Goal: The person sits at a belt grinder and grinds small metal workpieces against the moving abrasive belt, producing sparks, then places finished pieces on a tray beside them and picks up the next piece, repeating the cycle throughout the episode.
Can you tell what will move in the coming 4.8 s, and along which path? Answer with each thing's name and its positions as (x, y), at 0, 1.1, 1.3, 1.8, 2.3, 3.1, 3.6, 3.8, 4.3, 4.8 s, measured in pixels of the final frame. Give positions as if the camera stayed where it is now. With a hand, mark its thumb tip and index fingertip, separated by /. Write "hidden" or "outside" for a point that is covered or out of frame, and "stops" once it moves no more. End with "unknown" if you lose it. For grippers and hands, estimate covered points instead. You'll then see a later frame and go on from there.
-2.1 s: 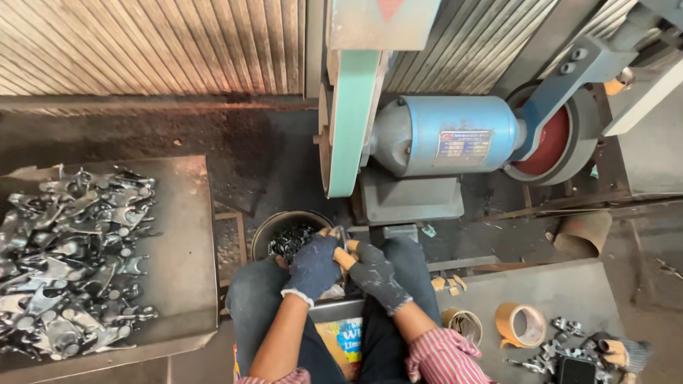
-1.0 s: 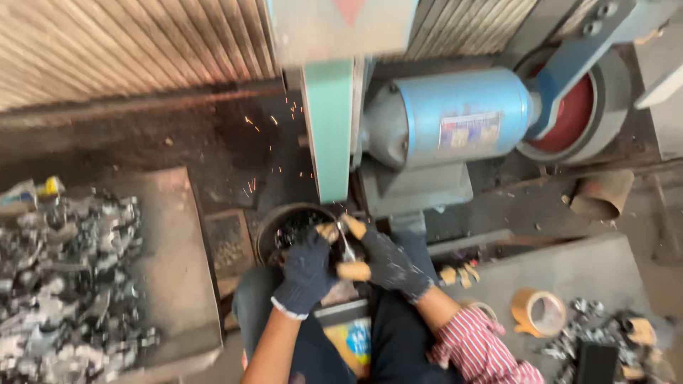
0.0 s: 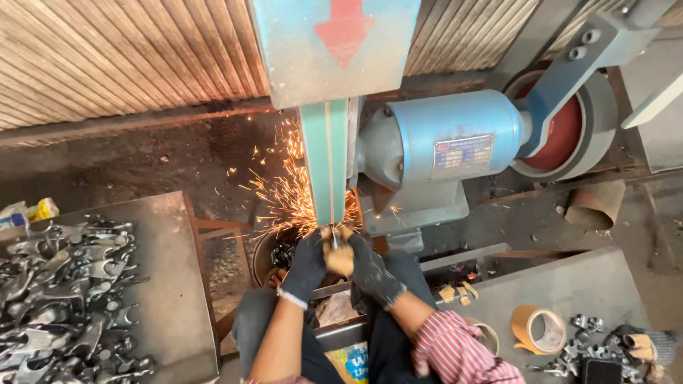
forked metal workpiece: (335, 236) (344, 219) (354, 222) (311, 246) hidden hidden hidden hidden hidden hidden
forked metal workpiece: hidden hidden hidden hidden (186, 301) (186, 279) (332, 269) (330, 252) (327, 220) (338, 213)
left hand: (331, 236)/(339, 226) (343, 228)/(338, 223) (370, 231)/(363, 219) (235, 303)/(237, 291) (178, 307)/(172, 300) (186, 293)/(189, 273) (337, 287)/(329, 272) (334, 257)/(333, 252) (329, 221)/(332, 216) (338, 211)/(336, 209)
right hand: (327, 244)/(322, 225) (349, 222)/(342, 228) (368, 214)/(360, 213) (346, 232)/(345, 226) (311, 315)/(305, 289) (304, 310)/(300, 286) (333, 250)/(324, 255) (337, 246)/(326, 252) (331, 219)/(330, 215) (341, 209)/(334, 208)

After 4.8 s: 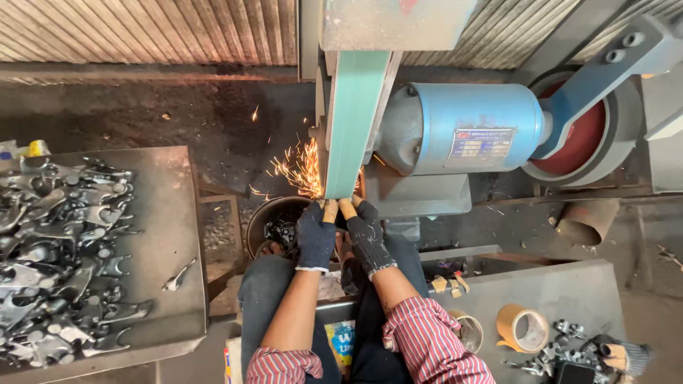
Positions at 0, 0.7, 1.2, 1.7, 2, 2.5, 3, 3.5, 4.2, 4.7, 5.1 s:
forked metal workpiece: (338, 203) (343, 211) (337, 203) (346, 203) (332, 202) (342, 201) (350, 204) (342, 229) (334, 214) (337, 258) (337, 210)
left hand: (339, 200)/(337, 198) (338, 227)/(338, 214) (337, 210)/(331, 207) (332, 213)/(343, 208) (333, 209)/(335, 203) (339, 202)/(336, 197) (354, 208)/(349, 205) (340, 252)/(333, 229) (327, 216)/(337, 213) (347, 276)/(327, 235) (334, 215)/(341, 205)
right hand: (343, 199)/(336, 197) (342, 219)/(347, 203) (339, 199)/(333, 203) (340, 206)/(340, 210) (335, 205)/(332, 207) (350, 201)/(342, 200) (363, 203)/(353, 202) (335, 256)/(343, 224) (334, 222)/(325, 214) (342, 262)/(325, 251) (331, 228)/(328, 210)

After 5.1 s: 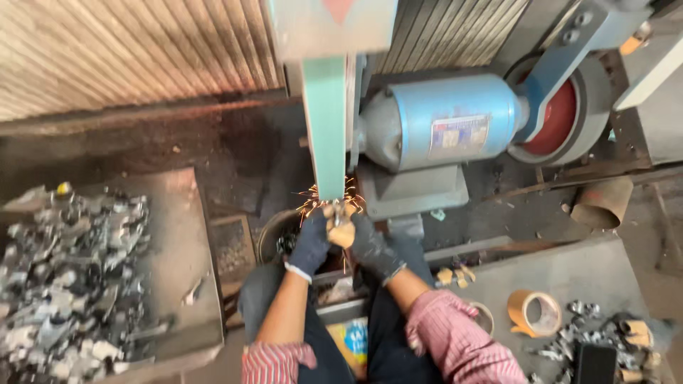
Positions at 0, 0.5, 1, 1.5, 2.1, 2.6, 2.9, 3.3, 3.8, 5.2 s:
forked metal workpiece: (194, 291) (194, 291) (194, 291) (194, 291) (194, 291) (205, 265) (340, 260) (328, 227) (333, 209) (335, 206)
left hand: (335, 218)/(341, 208) (336, 229)/(335, 211) (345, 241)/(342, 219) (345, 212)/(342, 212) (318, 233)/(312, 220) (233, 269)/(217, 259) (333, 271)/(325, 250) (331, 237)/(329, 228) (334, 211)/(336, 209) (338, 225)/(335, 215)
right hand: (332, 230)/(329, 213) (334, 219)/(327, 215) (345, 223)/(338, 234) (348, 206)/(345, 218) (357, 202)/(357, 197) (303, 294)/(298, 265) (339, 242)/(333, 242) (338, 223)/(320, 229) (340, 209)/(337, 205) (336, 211)/(333, 206)

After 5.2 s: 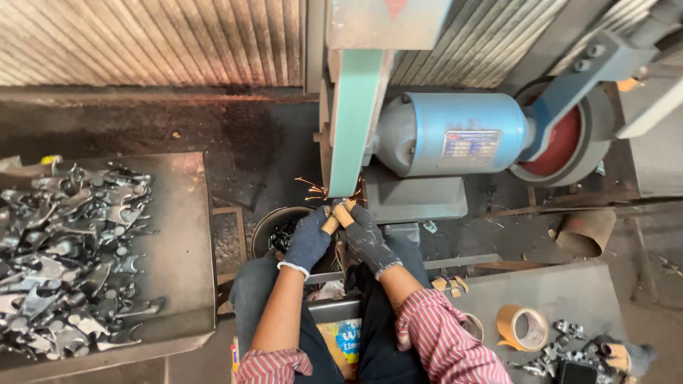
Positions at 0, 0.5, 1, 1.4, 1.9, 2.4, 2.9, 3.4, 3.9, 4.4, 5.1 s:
forked metal workpiece: (338, 206) (337, 209) (344, 205) (339, 205) (354, 205) (348, 231) (342, 262) (333, 266) (334, 272) (335, 268) (340, 263)
left hand: (338, 225)/(335, 215) (341, 216)/(332, 215) (325, 214)/(336, 210) (339, 210)/(338, 205) (353, 206)/(349, 204) (352, 230)/(353, 229) (344, 258)/(340, 255) (361, 271)/(350, 260) (343, 257)/(339, 251) (342, 255)/(339, 250) (345, 276)/(341, 259)
right hand: (339, 211)/(335, 206) (346, 206)/(333, 206) (340, 210)/(339, 211) (342, 207)/(337, 208) (359, 201)/(350, 200) (361, 246)/(375, 229) (355, 350)/(349, 302) outside/(348, 348) outside/(341, 366) outside/(299, 346) (355, 270)/(352, 258)

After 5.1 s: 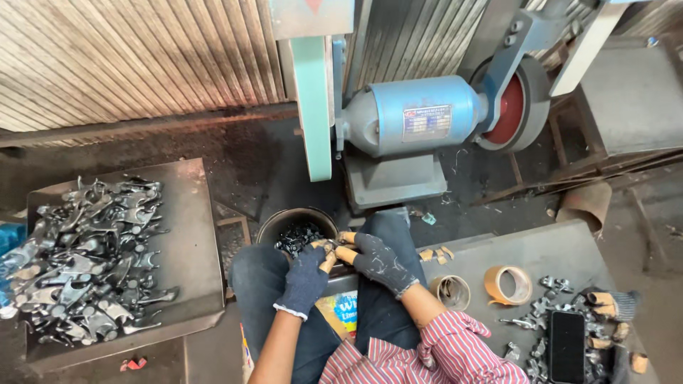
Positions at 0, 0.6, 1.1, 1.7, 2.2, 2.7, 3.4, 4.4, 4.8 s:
forked metal workpiece: (330, 246) (330, 209) (334, 215) (325, 233) (329, 204) (326, 204) (319, 197) hidden hidden
forked metal workpiece: (158, 295) (158, 295) (158, 295) (158, 295) (158, 295) (158, 295) (158, 295) (246, 257) (279, 242)
left hand: (336, 259)/(332, 245) (341, 225)/(341, 213) (333, 216)/(336, 204) (340, 249)/(319, 218) (320, 198)/(333, 200) (328, 211)/(334, 205) (319, 202)/(318, 202) (192, 268)/(188, 259) (277, 257)/(255, 232)
right hand: (342, 251)/(340, 241) (333, 230)/(324, 203) (321, 226)/(318, 205) (334, 236)/(323, 236) (321, 217)/(318, 201) (315, 212)/(318, 205) (324, 197)/(328, 196) (336, 230)/(333, 225) (298, 259)/(299, 236)

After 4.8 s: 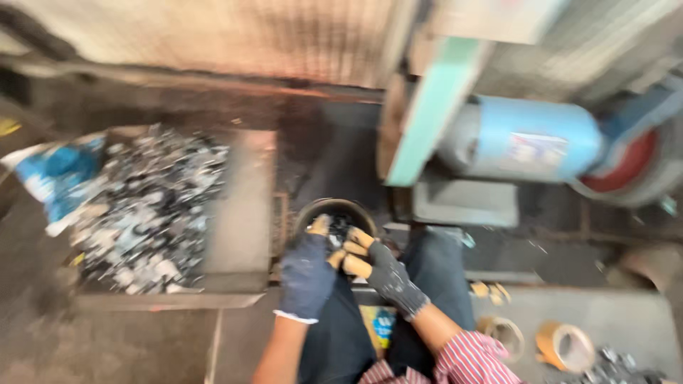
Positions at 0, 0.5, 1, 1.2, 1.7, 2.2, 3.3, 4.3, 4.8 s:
forked metal workpiece: (335, 237) (386, 217) (389, 201) (409, 201) (407, 198) (402, 215) (394, 201) (406, 196) (410, 199)
left hand: (330, 252)/(315, 222) (389, 231)/(382, 220) (385, 201)/(385, 199) (396, 202)/(394, 200) (398, 201)/(395, 196) (394, 225)/(393, 214) (404, 213)/(400, 208) (402, 198)/(399, 195) (412, 222)/(406, 220)
right hand: (352, 260)/(355, 234) (393, 220)/(373, 221) (392, 205)/(395, 203) (411, 201)/(403, 200) (412, 201)/(403, 203) (402, 225)/(413, 207) (396, 199)/(384, 200) (412, 199)/(403, 198) (418, 213)/(410, 206)

